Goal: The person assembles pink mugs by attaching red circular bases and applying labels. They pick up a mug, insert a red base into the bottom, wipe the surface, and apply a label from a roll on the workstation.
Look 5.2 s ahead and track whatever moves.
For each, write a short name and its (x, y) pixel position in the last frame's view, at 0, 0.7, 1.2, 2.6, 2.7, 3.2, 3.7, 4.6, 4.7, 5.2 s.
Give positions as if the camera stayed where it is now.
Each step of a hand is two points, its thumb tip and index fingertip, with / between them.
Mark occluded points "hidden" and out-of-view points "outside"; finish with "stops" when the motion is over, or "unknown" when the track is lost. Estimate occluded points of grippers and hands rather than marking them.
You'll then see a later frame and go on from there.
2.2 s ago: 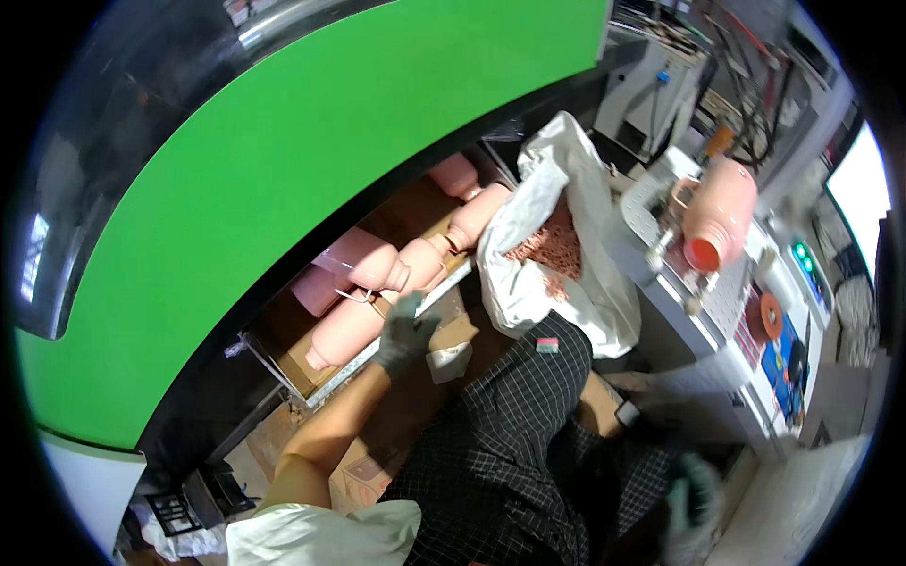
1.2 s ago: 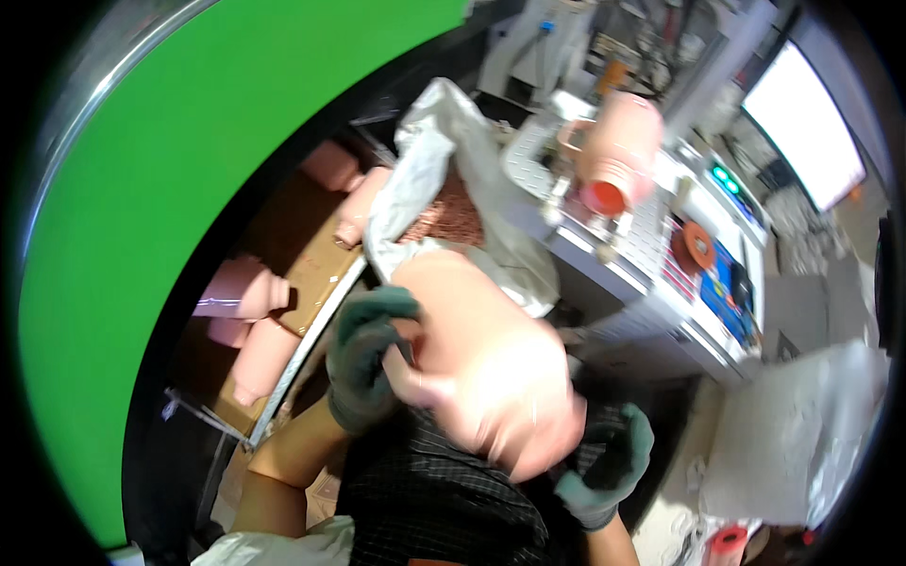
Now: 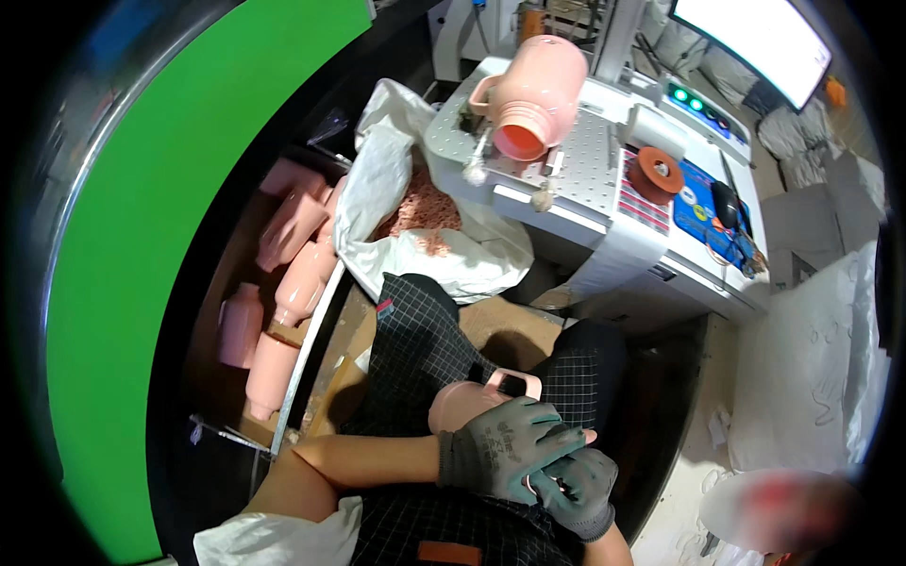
pink plastic mug: (474, 409) (455, 417) (512, 420) (529, 418) (532, 422) (525, 453) (489, 400) (485, 403) (483, 405) (469, 404)
small red and white label: (384, 306) (384, 306) (384, 306) (384, 306) (384, 306) (384, 306) (389, 311) (420, 361) (433, 369) (426, 370)
left hand: (551, 485)/(597, 430) (453, 448)/(473, 399) (504, 438)/(535, 383) (503, 422)/(517, 398) (495, 432)/(520, 405) (531, 488)/(543, 452) (375, 314)/(376, 315) (404, 366)/(408, 368) (417, 374)/(423, 379) (388, 352)/(381, 360)
right hand: (529, 477)/(546, 471) (524, 343)/(537, 333) (713, 478)/(709, 482) (487, 464)/(504, 445) (481, 464)/(505, 451) (546, 513)/(590, 474) (506, 486)/(573, 437) (492, 489)/(549, 442) (489, 489)/(545, 443) (474, 489)/(516, 451)

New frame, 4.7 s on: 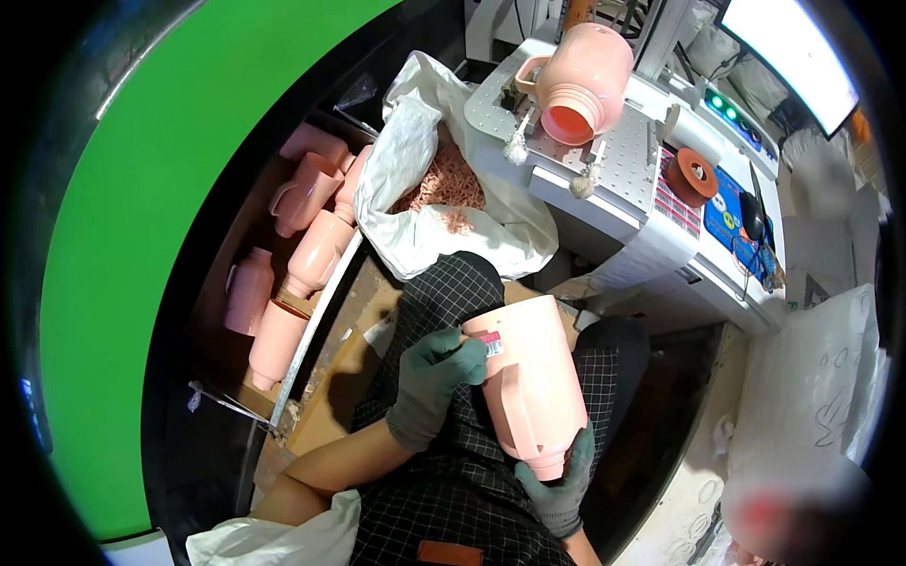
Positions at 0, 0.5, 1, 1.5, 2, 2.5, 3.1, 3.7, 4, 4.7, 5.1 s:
pink plastic mug: (529, 383) (513, 380) (536, 384) (533, 404) (515, 314) (523, 377) (526, 372) (525, 372) (527, 363) (534, 394) (533, 428)
small red and white label: (490, 344) (475, 344) (479, 338) (483, 331) (486, 325) (491, 327) (496, 330) (497, 328) hidden hidden hidden
small white wiping cloth: (722, 432) (722, 432) (722, 432) (722, 432) (700, 440) (497, 324) (600, 234) (693, 177) (694, 173) (696, 163) (696, 163)
left hand: (474, 347)/(478, 353) (441, 324)/(431, 331) (718, 319)/(725, 306) (704, 417)/(721, 398) (701, 418)/(700, 417) (498, 319)/(496, 314) (581, 238)/(564, 225) (685, 176)/(683, 165) (692, 157)/(701, 134) (564, 297)/(568, 295) (568, 351)/(593, 326)
right hand: (517, 468)/(579, 426) (507, 466)/(554, 431) (519, 450)/(561, 409) (507, 454)/(557, 409) (516, 456)/(560, 418) (509, 462)/(568, 418) (510, 456)/(566, 416) (512, 463)/(564, 419) (520, 444)/(540, 424) (588, 405)/(589, 391) (584, 357)/(584, 364)

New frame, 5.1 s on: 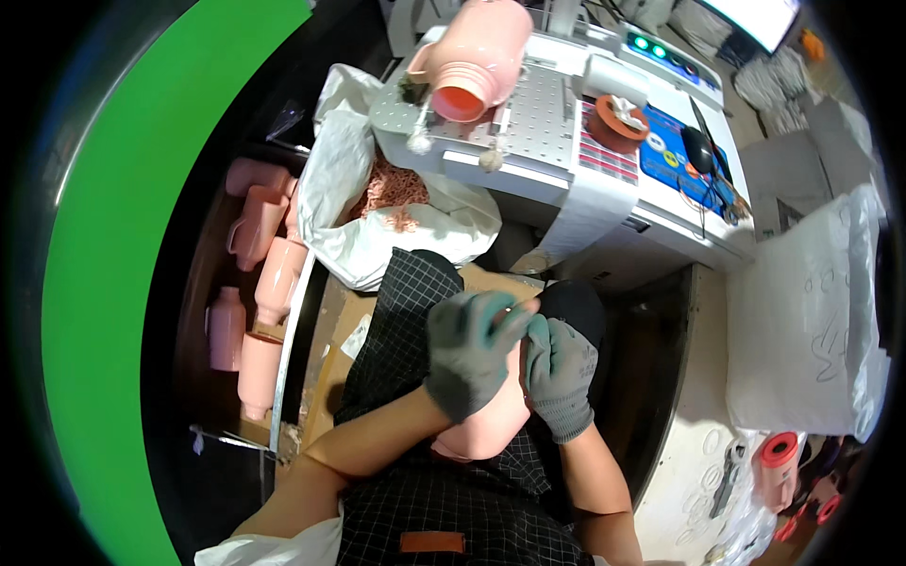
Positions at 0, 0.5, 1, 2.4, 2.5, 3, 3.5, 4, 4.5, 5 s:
pink plastic mug: (491, 410) (488, 411) (486, 405) (526, 402) (538, 413) (518, 391) (527, 416) (503, 412) (501, 423) (513, 416)
red circular base: hidden hidden hidden hidden hidden outside (684, 518) (583, 412) (575, 435) (595, 438)
small red and white label: hidden hidden hidden (502, 378) (517, 392) (511, 391) (505, 390) (519, 396) (511, 417) (532, 444)
left hand: (512, 329)/(529, 300) (529, 314)/(544, 279) (570, 252)/(588, 222) (474, 392)/(483, 359) (477, 396)/(487, 370) (467, 373)/(486, 348) (480, 394)/(489, 372) (491, 407)/(497, 371) (483, 425)/(496, 402) (490, 457)/(494, 437)
right hand: (532, 332)/(535, 339) (537, 354)/(542, 348) (546, 366)/(550, 352) outside outside outside (707, 522)/(717, 512) (555, 453)/(589, 405) (565, 459)/(601, 406) (581, 456)/(596, 420)

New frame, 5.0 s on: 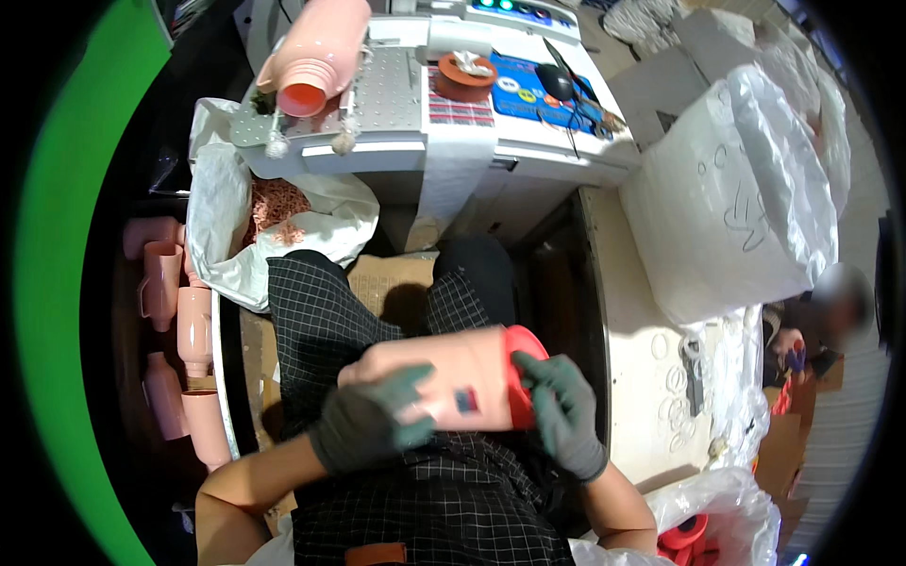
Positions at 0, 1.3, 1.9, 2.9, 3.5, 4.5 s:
pink plastic mug: (436, 379) (433, 394) (426, 402) (430, 390) (738, 412) (733, 421)
red circular base: (527, 375) (505, 365) (494, 378) (503, 373) (694, 453) (714, 428)
small red and white label: (466, 400) (453, 392) (434, 384) (442, 389) hidden hidden
left hand: (431, 427)/(426, 407) (420, 422)/(408, 382) (406, 402)/(401, 364) (408, 409)/(396, 369) (416, 318)/(408, 292) (404, 239)/(380, 215)
right hand: (520, 396)/(520, 357) (505, 390)/(514, 352) (489, 421)/(505, 356) (551, 399)/(544, 310) (718, 446)/(724, 437) (570, 249)/(585, 235)

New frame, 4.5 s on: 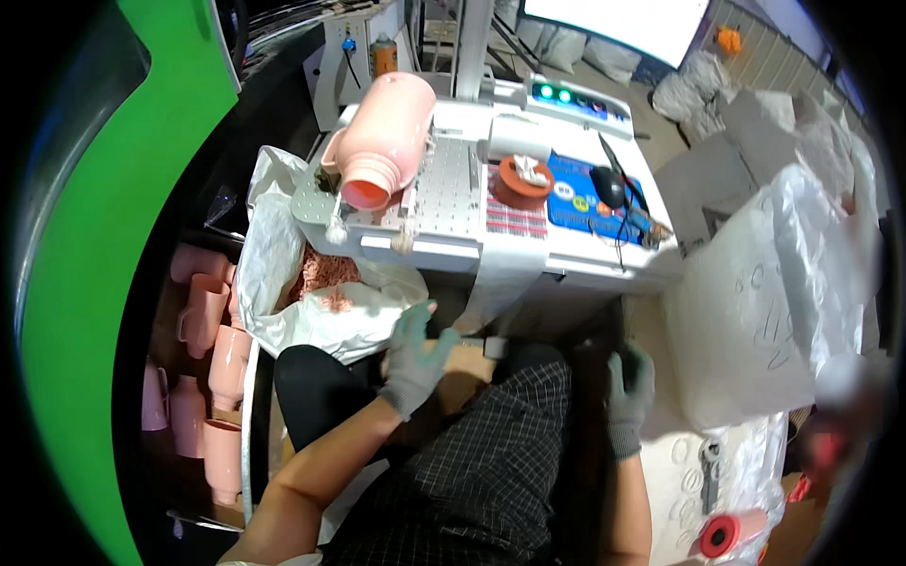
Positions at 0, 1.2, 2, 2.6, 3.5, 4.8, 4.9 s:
pink plastic mug: (229, 365) (229, 365) (229, 365) (222, 374) (444, 434) (373, 430) (382, 430)
small white wiping cloth: (529, 170) (521, 173) (494, 165) stops
orange-brown tape roll: (522, 183) (516, 181) (488, 177) stops
strip of labels from a roll: (505, 266) (503, 307) (521, 286) (470, 262) stops
left hand: (450, 339)/(430, 311) (467, 422)/(463, 423) (355, 344)/(337, 326) (217, 394)/(201, 388) (440, 422)/(437, 388) (377, 453)/(365, 407) (382, 455)/(369, 399)
right hand: (605, 363)/(622, 349) (500, 196)/(539, 173) (467, 355)/(474, 317) (431, 423)/(425, 410) (477, 475)/(478, 454) (676, 445)/(687, 438) (718, 457)/(728, 451)

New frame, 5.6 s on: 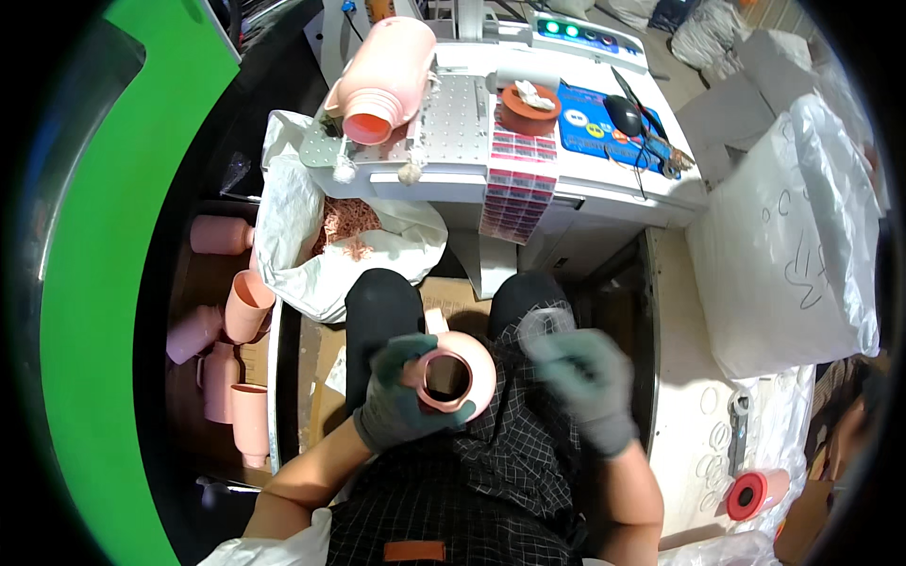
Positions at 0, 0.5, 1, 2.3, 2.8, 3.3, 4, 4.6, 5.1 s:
pink plastic mug: (453, 375) (431, 359) (433, 350) (664, 337) (623, 365) (602, 359) (595, 354) (627, 330) (494, 116)
pink plastic mug: (385, 78) (385, 78) (385, 78) (385, 78) (385, 78) (385, 78) (385, 78) (385, 78) (296, 261)
small red and white label: hidden hidden hidden hidden hidden hidden (574, 309) (643, 274) (423, 65)
translucent white sealing ring: (545, 331) (435, 353) hidden hidden hidden hidden hidden hidden hidden
left hand: (467, 411)/(439, 338) (443, 403)/(432, 382) (436, 377)/(436, 355) (460, 384)/(448, 367) (431, 226)/(427, 205) (496, 178)/(495, 169) (565, 310)/(567, 306) (402, 214)/(385, 171) (336, 347)/(279, 302)
right hand: (543, 361)/(547, 353) (437, 421)/(440, 376) (439, 406)/(453, 385) (687, 429)/(697, 411) (636, 451)/(663, 418) (571, 447)/(650, 411) (553, 440)/(623, 412) (619, 418)/(669, 389) (514, 218)/(533, 120)

